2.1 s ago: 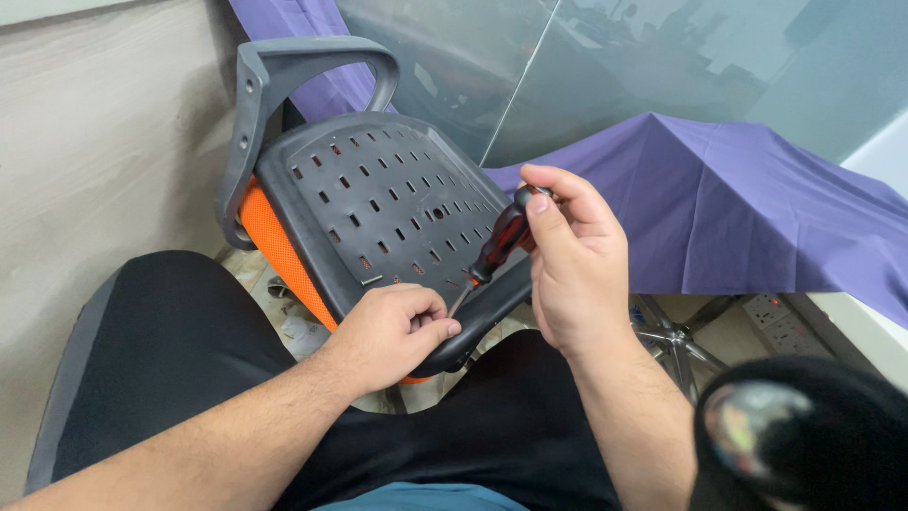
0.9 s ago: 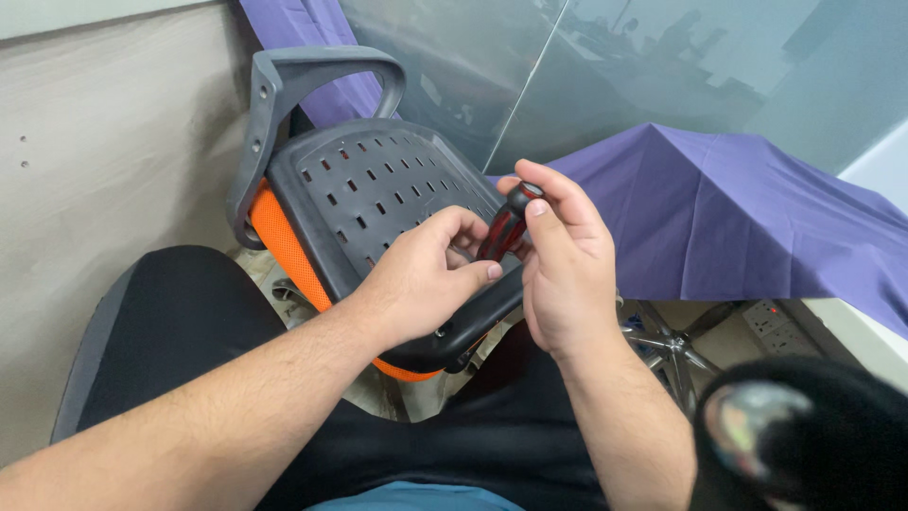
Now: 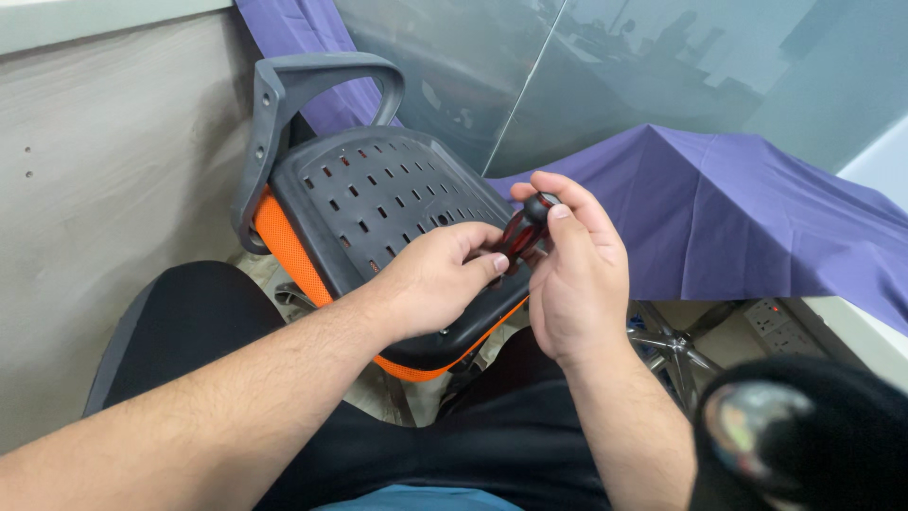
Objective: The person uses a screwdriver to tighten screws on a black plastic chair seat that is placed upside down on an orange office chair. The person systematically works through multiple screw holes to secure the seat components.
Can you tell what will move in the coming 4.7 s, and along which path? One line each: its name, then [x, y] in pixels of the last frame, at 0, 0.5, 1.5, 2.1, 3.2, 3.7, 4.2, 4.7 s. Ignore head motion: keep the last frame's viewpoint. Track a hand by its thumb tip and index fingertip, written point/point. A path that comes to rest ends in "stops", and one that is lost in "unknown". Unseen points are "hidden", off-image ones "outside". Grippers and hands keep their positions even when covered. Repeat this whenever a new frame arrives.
red and black screwdriver: [516, 238] [524, 243] [513, 242] [517, 240] [516, 234] [509, 240] [496, 234] [475, 228]
left hand: [507, 261]/[516, 251] [511, 265]/[515, 253] [499, 262]/[502, 251] [506, 262]/[511, 257] [501, 255]/[505, 247] [504, 261]/[519, 261] [487, 258]/[502, 246] [467, 242]/[480, 232]
right hand: [558, 210]/[542, 185] [555, 200]/[544, 176] [548, 209]/[539, 179] [561, 213]/[542, 184] [557, 210]/[538, 181] [520, 227]/[532, 177] [506, 225]/[519, 177] [519, 184]/[497, 154]

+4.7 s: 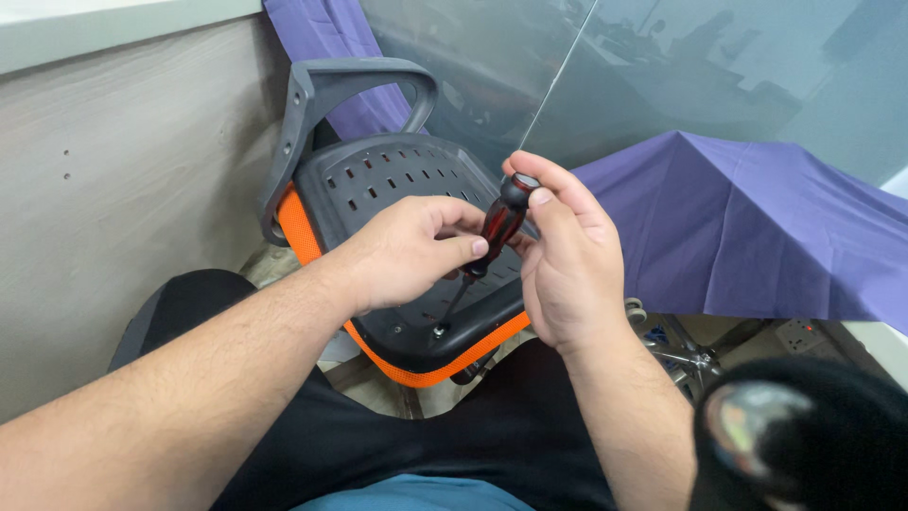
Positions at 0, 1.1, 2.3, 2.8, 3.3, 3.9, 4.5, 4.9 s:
left hand: [487, 247]/[500, 237] [496, 247]/[500, 232] [497, 247]/[504, 235] [498, 257]/[498, 238] [500, 261]/[496, 238] [490, 255]/[495, 236] [495, 258]/[499, 240] [498, 256]/[499, 242]
right hand: [541, 189]/[519, 160] [542, 201]/[534, 166] [536, 205]/[527, 173] [518, 213]/[530, 164] [527, 198]/[528, 161] [539, 199]/[530, 165] [547, 200]/[534, 167] [548, 193]/[531, 161]

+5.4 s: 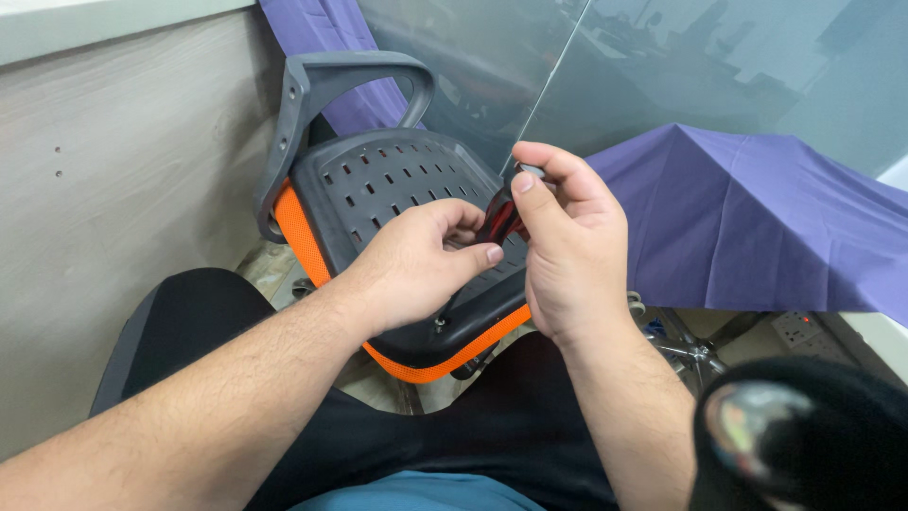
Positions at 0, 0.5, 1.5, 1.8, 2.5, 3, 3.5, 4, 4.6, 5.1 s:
red and black screwdriver: [497, 223] [497, 217] [501, 225] [498, 227] [501, 236] [501, 236] [498, 236] [501, 242] [508, 220] [511, 219]
left hand: [497, 252]/[493, 234] [493, 246]/[492, 230] [500, 251]/[492, 228] [499, 260]/[488, 237] [437, 329]/[440, 321] [441, 333]/[444, 325] [439, 327]/[449, 322] [440, 332]/[447, 325] [496, 239]/[513, 231] [502, 242]/[506, 226]
right hand: [523, 173]/[516, 144] [540, 176]/[522, 149] [527, 175]/[526, 142] [524, 181]/[526, 146] [548, 188]/[534, 157] [544, 195]/[542, 153] [548, 194]/[533, 163] [531, 188]/[527, 152] [554, 186]/[539, 152] [544, 178]/[548, 141]

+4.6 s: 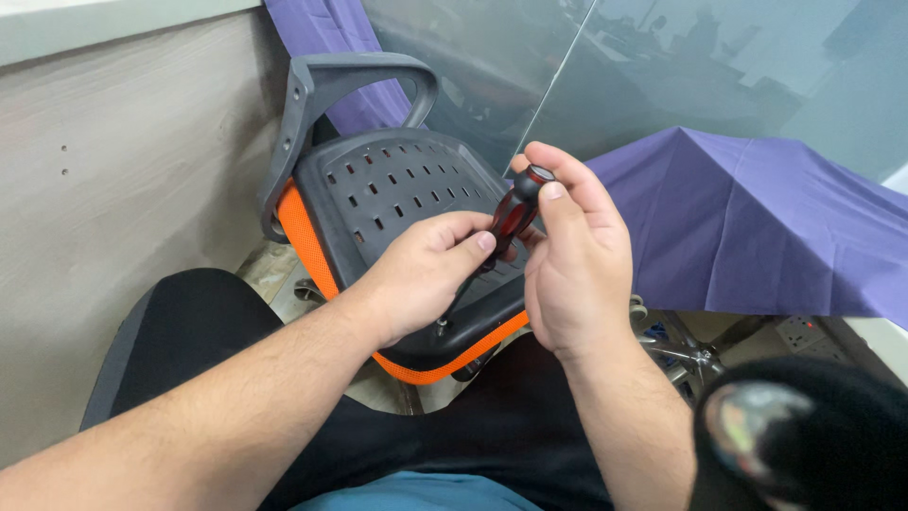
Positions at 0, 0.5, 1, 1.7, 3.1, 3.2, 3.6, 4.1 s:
left hand: [498, 243]/[515, 235] [504, 246]/[508, 230] [499, 242]/[502, 220] [501, 246]/[507, 228] [501, 261]/[502, 236] [499, 269]/[495, 240] [494, 261]/[496, 237] [490, 258]/[499, 241]
right hand: [555, 191]/[540, 158] [546, 183]/[549, 147] [555, 187]/[543, 153] [564, 184]/[542, 157] [554, 185]/[540, 151] [542, 180]/[538, 144] [542, 176]/[538, 140] [560, 181]/[556, 146]

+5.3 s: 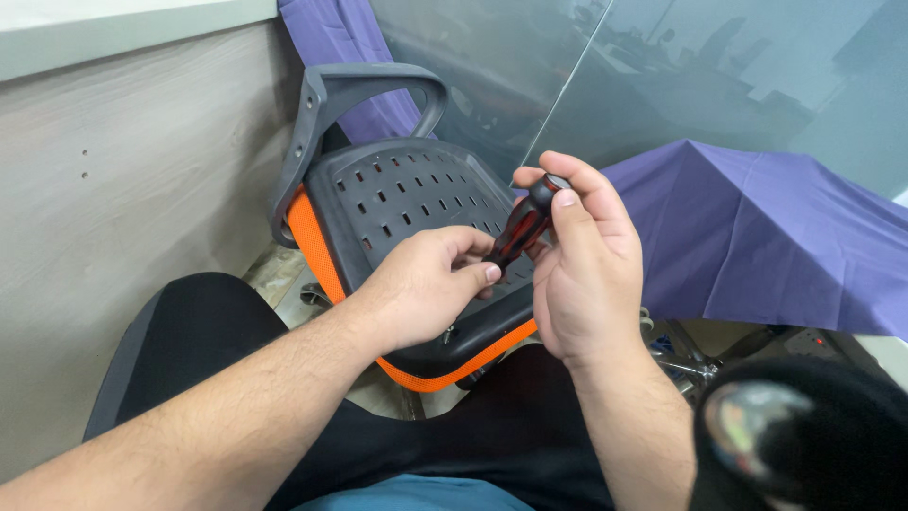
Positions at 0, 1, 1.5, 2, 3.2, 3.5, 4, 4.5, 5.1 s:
left hand: [498, 272]/[503, 256] [513, 277]/[518, 261] [500, 278]/[504, 262] [500, 276]/[499, 256] [453, 340]/[454, 330] [452, 332]/[453, 328] [453, 335]/[461, 322] [452, 333]/[455, 324] [453, 336]/[454, 326]
right hand: [565, 194]/[551, 164] [568, 207]/[565, 167] [560, 205]/[546, 172] [545, 188]/[541, 157] [549, 189]/[548, 155] [540, 194]/[550, 153] [547, 195]/[563, 146] [555, 190]/[551, 148] [563, 191]/[553, 150]

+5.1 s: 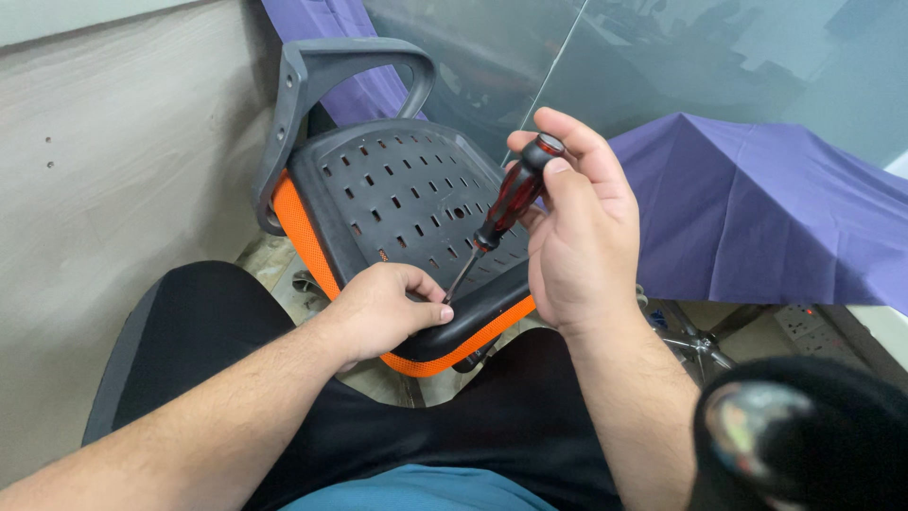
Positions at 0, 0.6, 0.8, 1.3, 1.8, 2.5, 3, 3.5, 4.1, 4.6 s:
right hand: [556, 163]/[546, 120] [560, 171]/[549, 128] [546, 157]/[552, 113] [575, 164]/[557, 129] [565, 164]/[564, 132] [561, 170]/[561, 125] [532, 166]/[548, 120] [529, 186]/[559, 112] [533, 193]/[546, 121] [518, 183]/[551, 114]

